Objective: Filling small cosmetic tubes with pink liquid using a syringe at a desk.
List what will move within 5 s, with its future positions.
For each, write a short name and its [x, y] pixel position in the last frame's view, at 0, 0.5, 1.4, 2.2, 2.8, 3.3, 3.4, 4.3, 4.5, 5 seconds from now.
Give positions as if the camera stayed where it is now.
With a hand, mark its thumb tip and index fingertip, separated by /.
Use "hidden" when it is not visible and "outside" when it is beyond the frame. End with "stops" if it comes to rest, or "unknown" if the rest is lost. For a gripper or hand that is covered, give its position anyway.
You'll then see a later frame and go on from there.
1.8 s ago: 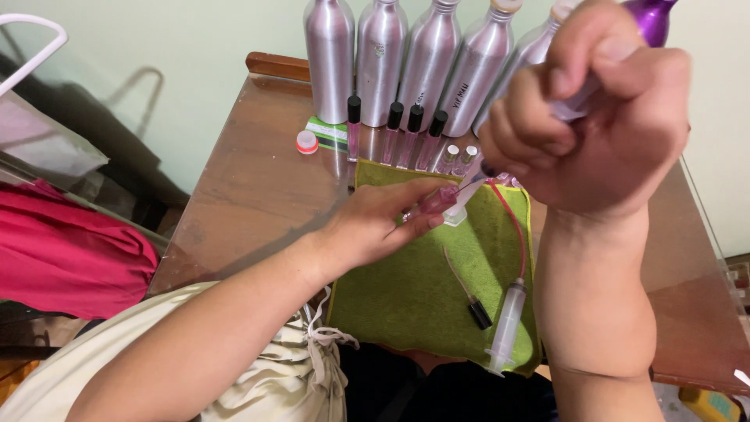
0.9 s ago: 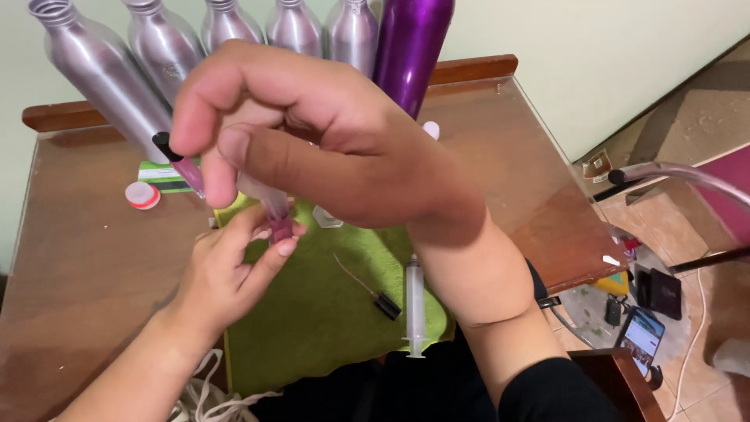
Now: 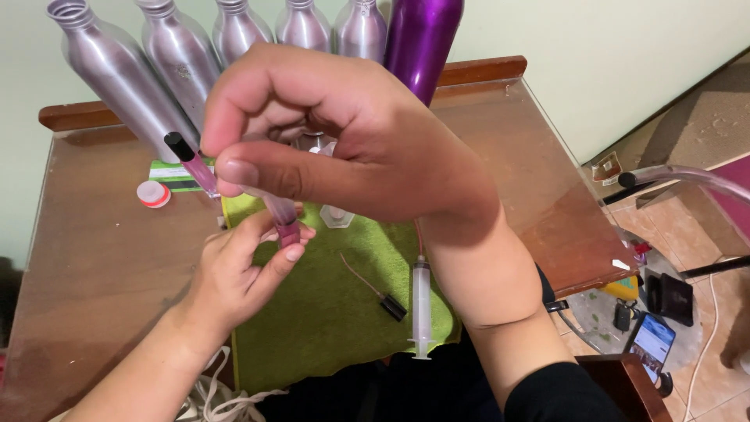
clear syringe with needle: [273, 199] [272, 200] [269, 192] [277, 185] [276, 180] [274, 178] [274, 177] [277, 173] [283, 170] [283, 173]
right hand: [230, 166]/[218, 153] [220, 171]/[219, 148] [223, 175]/[218, 137] [264, 155]/[244, 127] [263, 147]/[250, 130] [262, 147]/[243, 123] [261, 147]/[246, 125] [257, 146]/[266, 117] [261, 145]/[290, 113] [260, 146]/[280, 111]

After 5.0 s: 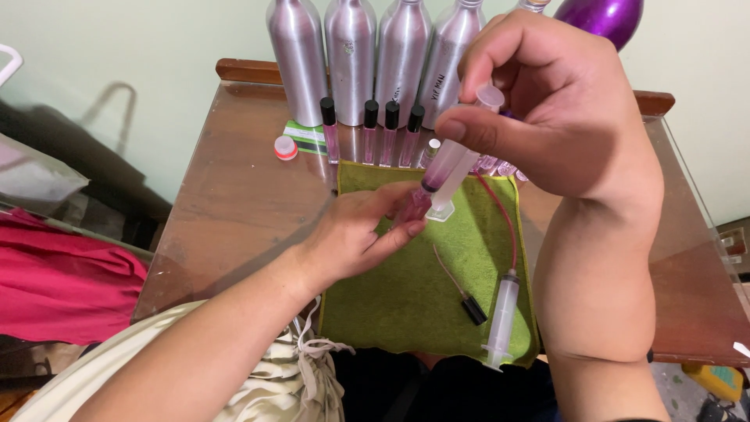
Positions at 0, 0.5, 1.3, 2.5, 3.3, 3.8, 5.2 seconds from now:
clear syringe with needle: [452, 150] [453, 149] [454, 150] [453, 151] [455, 135] [455, 128] [448, 138]
right hand: [439, 121]/[473, 93] [438, 119]/[470, 90] [440, 120]/[467, 87] [441, 122]/[467, 85] [460, 129]/[478, 34] [640, 417]/outside [462, 87]/[422, 68]

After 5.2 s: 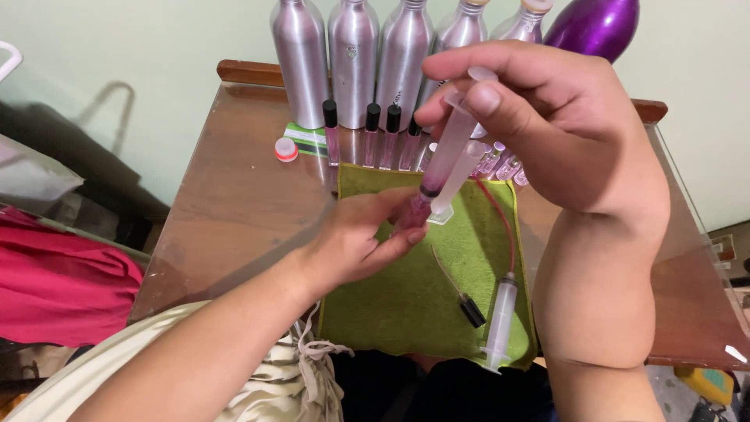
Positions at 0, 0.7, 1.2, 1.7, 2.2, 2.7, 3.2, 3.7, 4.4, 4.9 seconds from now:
clear syringe with needle: [452, 141] [442, 110] [464, 101] [469, 96] [476, 94] [464, 100] [467, 108] [470, 111] [450, 114] [463, 118]
right hand: [468, 92]/[428, 73] [478, 69]/[425, 88] [514, 28]/[460, 61] [516, 29]/[469, 53] [530, 18]/[481, 62] [508, 27]/[453, 60] [519, 33]/[459, 62] [525, 32]/[462, 64] [493, 31]/[440, 30] [505, 33]/[479, 71]

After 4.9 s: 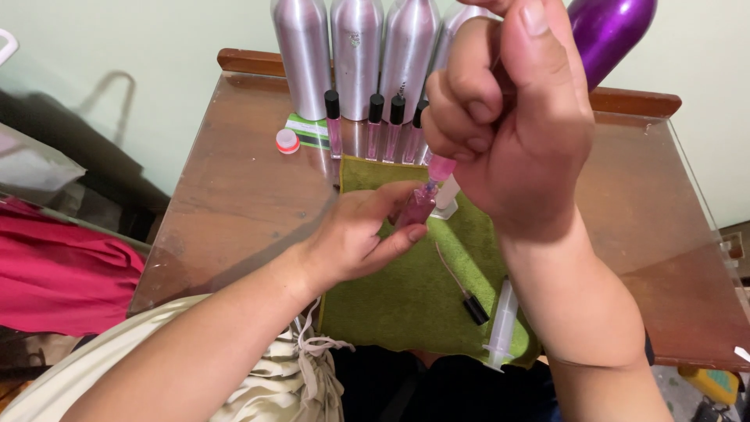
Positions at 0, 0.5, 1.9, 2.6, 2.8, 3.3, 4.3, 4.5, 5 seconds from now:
clear syringe with needle: [473, 108] [479, 109] [491, 110] [565, 101] [591, 100] [620, 104] stops
left hand: [419, 228]/[420, 186] [420, 229]/[422, 187] [420, 230]/[423, 187] [427, 234]/[428, 191] [427, 236]/[428, 192] [428, 237]/[432, 193] stops
right hand: [522, 14]/[491, 57] [538, 14]/outside [562, 12]/outside outside outside/[622, 94] outside/[735, 1] outside/[663, 135] outside/[662, 133] outside/[664, 131]

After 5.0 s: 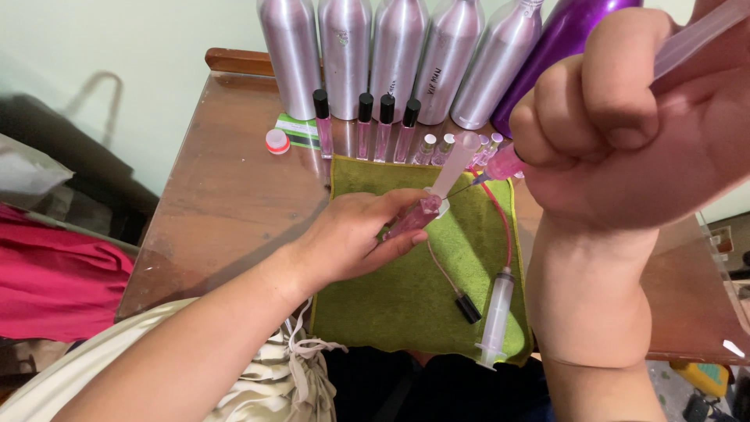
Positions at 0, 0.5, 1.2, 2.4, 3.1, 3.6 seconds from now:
clear syringe with needle: [606, 98] [603, 99] [596, 101] [587, 103] stops
right hand: [742, 36]/[649, 128] [746, 33]/[646, 125] [741, 27]/[645, 132] [704, 15]/[647, 123] [693, 20]/[640, 125] [678, 27]/[632, 127]

